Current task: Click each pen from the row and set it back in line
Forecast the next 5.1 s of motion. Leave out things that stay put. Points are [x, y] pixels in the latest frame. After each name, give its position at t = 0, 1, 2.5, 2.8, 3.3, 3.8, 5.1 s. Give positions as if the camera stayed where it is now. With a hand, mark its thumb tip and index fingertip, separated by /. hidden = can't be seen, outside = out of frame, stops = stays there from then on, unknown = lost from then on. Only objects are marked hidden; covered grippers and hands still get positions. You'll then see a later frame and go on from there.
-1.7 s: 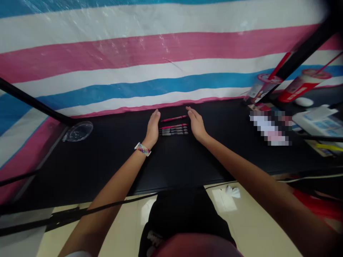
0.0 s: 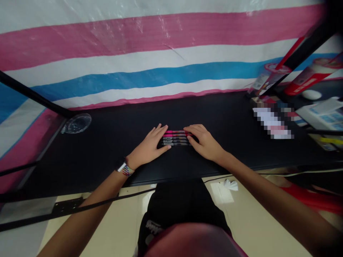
gray and black click pen: [176, 144] [177, 144] [170, 114] [172, 113] [171, 112] [174, 108] [172, 111]
left hand: [172, 146]/[170, 126] [172, 146]/[171, 129] [164, 114]/[162, 116] [162, 112]/[162, 117] [161, 112]/[159, 116] [159, 112]/[157, 110] [160, 111]/[158, 100]
right hand: [188, 137]/[182, 130] [187, 149]/[183, 145] [181, 113]/[180, 109] [182, 112]/[181, 109] [183, 111]/[182, 108] [189, 105]/[188, 103] [182, 110]/[181, 108]

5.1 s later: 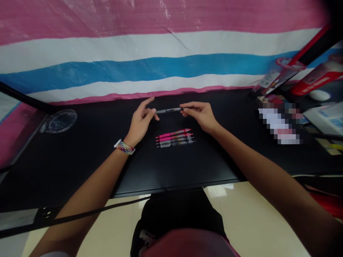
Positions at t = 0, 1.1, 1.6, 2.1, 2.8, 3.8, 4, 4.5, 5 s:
gray and black click pen: [170, 110] [168, 109] [172, 107] [171, 107] [170, 108] [174, 124] [175, 130] [175, 131] [175, 133]
left hand: [156, 110]/[154, 97] [161, 111]/[159, 108] [163, 113]/[162, 110] [163, 112]/[162, 110] [162, 111]/[160, 108] [167, 125]/[166, 123] [170, 130]/[167, 131] [168, 129]/[168, 131] [167, 128]/[168, 130]
right hand: [182, 110]/[180, 106] [187, 107]/[177, 105] [192, 98]/[180, 100] [191, 101]/[180, 104] [192, 101]/[184, 100] [181, 124]/[181, 122] [184, 128]/[183, 127] [186, 130]/[184, 130] [188, 130]/[184, 132]

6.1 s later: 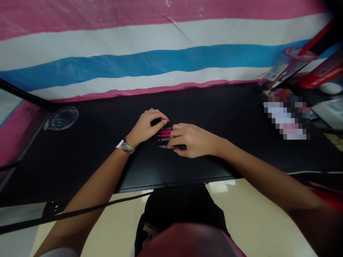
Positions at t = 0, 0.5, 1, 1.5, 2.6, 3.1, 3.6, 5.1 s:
gray and black click pen: [176, 147] [176, 125] [175, 110] [174, 111] [173, 108] [174, 102] [172, 105] [171, 108]
left hand: [168, 121]/[169, 124] [175, 125]/[170, 126] [163, 111]/[162, 109] [163, 111]/[162, 115] [160, 109]/[157, 105] [154, 106]/[154, 104] [157, 106]/[157, 111] [163, 113]/[161, 109]
right hand: [175, 148]/[170, 151] [179, 128]/[173, 125] [186, 109]/[185, 107] [184, 110]/[184, 108] [186, 108]/[186, 105] [191, 103]/[191, 99] [188, 106]/[187, 103] [186, 107]/[185, 104]

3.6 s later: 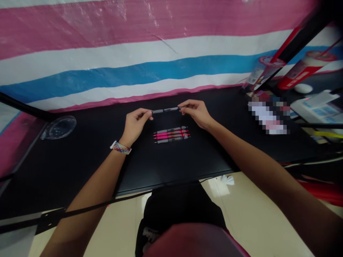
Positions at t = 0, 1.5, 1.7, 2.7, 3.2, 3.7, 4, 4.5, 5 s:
left hand: [152, 111]/[153, 116] [158, 117]/[156, 114] [158, 116]/[157, 113] [158, 115]/[156, 112] [157, 115]/[155, 111] [158, 116]/[156, 113] [158, 117]/[159, 113] [156, 114]/[157, 122] [161, 120]/[160, 114]
right hand: [180, 110]/[180, 107] [178, 111]/[178, 108] [179, 110]/[178, 108] [184, 103]/[175, 104] [184, 103]/[175, 104] [184, 101]/[176, 102] [176, 105]/[174, 104] [175, 109]/[173, 108] [176, 106]/[174, 108]

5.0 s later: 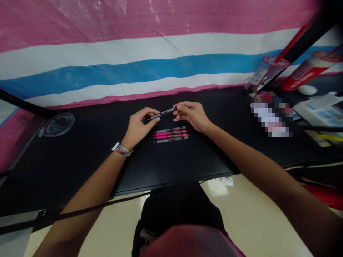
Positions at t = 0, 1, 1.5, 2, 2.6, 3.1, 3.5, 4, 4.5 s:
gray and black click pen: [165, 112] [165, 112] [166, 114] [170, 123] [171, 126] [168, 127] stops
gray and black click pen: [171, 140] [171, 140] [171, 140] [171, 140] [171, 140] [171, 140] [169, 140] [169, 144] [168, 122]
left hand: [161, 119]/[160, 113] [160, 118]/[158, 115] [161, 117]/[158, 118] [164, 125]/[163, 125] [164, 127]/[164, 128] [162, 123]/[163, 126] stops
right hand: [176, 106]/[174, 107] [176, 106]/[172, 106] [174, 110]/[172, 111] [180, 124]/[176, 123] [181, 125]/[178, 126] [174, 135]/[174, 138] [171, 142]/[173, 142] [173, 144]/[175, 145] [174, 124]/[176, 122]

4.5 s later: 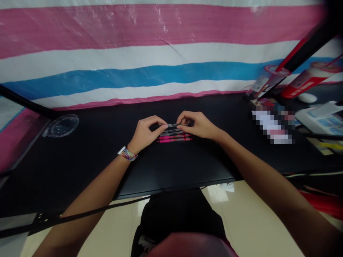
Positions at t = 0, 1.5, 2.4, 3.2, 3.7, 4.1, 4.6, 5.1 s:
gray and black click pen: [173, 125] [170, 114] [171, 110] [170, 113] [169, 117] stops
left hand: [169, 125]/[167, 127] [160, 115]/[160, 118] [154, 112]/[153, 114] [158, 115]/[159, 111] [161, 116]/[158, 122] [163, 120]/[158, 119] [162, 118]/[157, 120] [164, 121]/[159, 120]
right hand: [178, 128]/[179, 126] [181, 113]/[180, 110] [189, 106]/[188, 105] [181, 113]/[180, 110] [179, 116]/[177, 113] [179, 117]/[177, 114] [177, 119]/[175, 115] [178, 109]/[178, 121]

